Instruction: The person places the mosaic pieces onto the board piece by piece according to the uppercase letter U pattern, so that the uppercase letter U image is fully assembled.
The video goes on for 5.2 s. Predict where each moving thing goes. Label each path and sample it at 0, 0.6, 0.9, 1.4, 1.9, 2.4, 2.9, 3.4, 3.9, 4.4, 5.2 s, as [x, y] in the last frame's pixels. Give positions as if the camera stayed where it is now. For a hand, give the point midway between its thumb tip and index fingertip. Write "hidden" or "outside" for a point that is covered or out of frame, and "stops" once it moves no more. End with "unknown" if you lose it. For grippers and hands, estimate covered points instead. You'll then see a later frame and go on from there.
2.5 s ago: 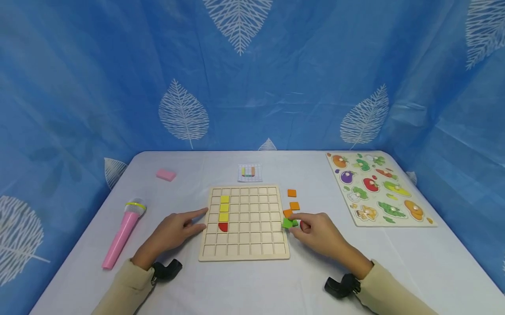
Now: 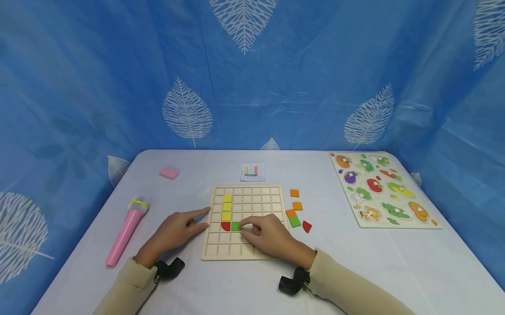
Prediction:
green square mosaic tile: [295, 222] [295, 222] [295, 222] [295, 222] [295, 222] [295, 220] [295, 221] [296, 220] [296, 221] [296, 220] [267, 223]
right hand: [241, 232] [262, 241] [277, 240] [296, 234] [300, 228] [298, 226] [299, 225] [299, 225] [301, 224] [301, 223] [269, 226]

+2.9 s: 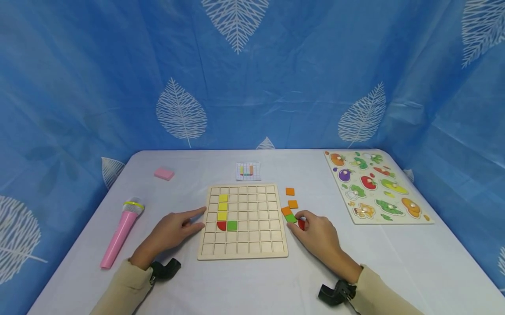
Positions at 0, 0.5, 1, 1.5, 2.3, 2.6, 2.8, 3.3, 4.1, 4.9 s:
green square mosaic tile: [290, 219] [291, 219] [291, 219] [291, 218] [262, 221] [247, 227] [243, 226] stops
right hand: [294, 223] [295, 223] [297, 222] [297, 221] [265, 224] [251, 229] [245, 228] [245, 227] [246, 226] [262, 228]

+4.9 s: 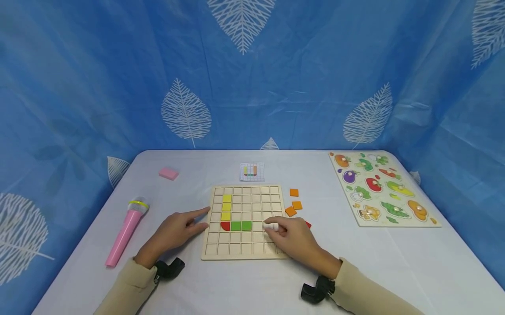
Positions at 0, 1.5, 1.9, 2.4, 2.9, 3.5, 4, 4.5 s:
red quarter-circle mosaic tile: [309, 225] [311, 224] [309, 227] [310, 225] [310, 226] [305, 224] [283, 222] [263, 225]
right hand: [266, 229] [316, 223] [307, 229] [309, 228] [309, 230] [304, 227] [281, 226] [260, 229]

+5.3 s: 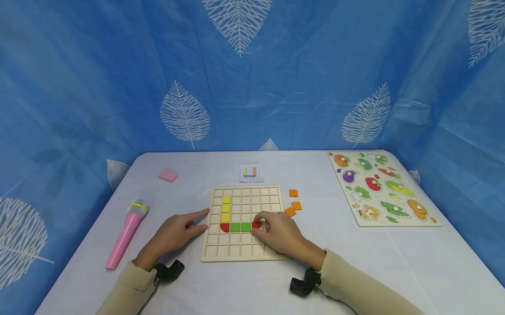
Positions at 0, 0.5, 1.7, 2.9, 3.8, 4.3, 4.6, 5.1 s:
right hand: [254, 230] [253, 230] [260, 224] [297, 206] stops

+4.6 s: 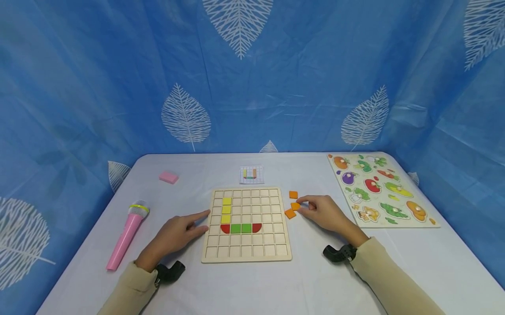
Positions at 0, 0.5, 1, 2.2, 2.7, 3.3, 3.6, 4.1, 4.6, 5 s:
orange square mosaic tile: [295, 207] [294, 206] [282, 207] [256, 217] stops
right hand: [299, 208] [298, 207] [285, 210] [259, 219] [258, 219] [267, 210] [279, 203] [294, 206] [293, 213] [293, 214]

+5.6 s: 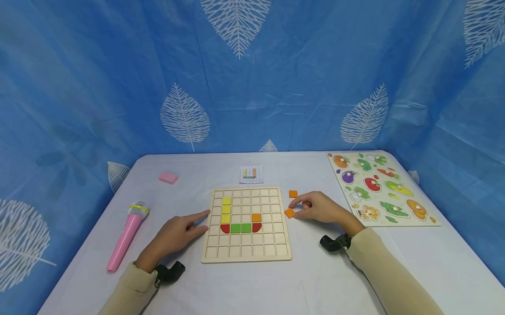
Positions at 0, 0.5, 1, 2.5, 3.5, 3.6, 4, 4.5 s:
orange square mosaic tile: [289, 213] [289, 213] [289, 213] [272, 204] [257, 208] stops
right hand: [293, 213] [293, 213] [293, 214] [275, 205] [260, 209] stops

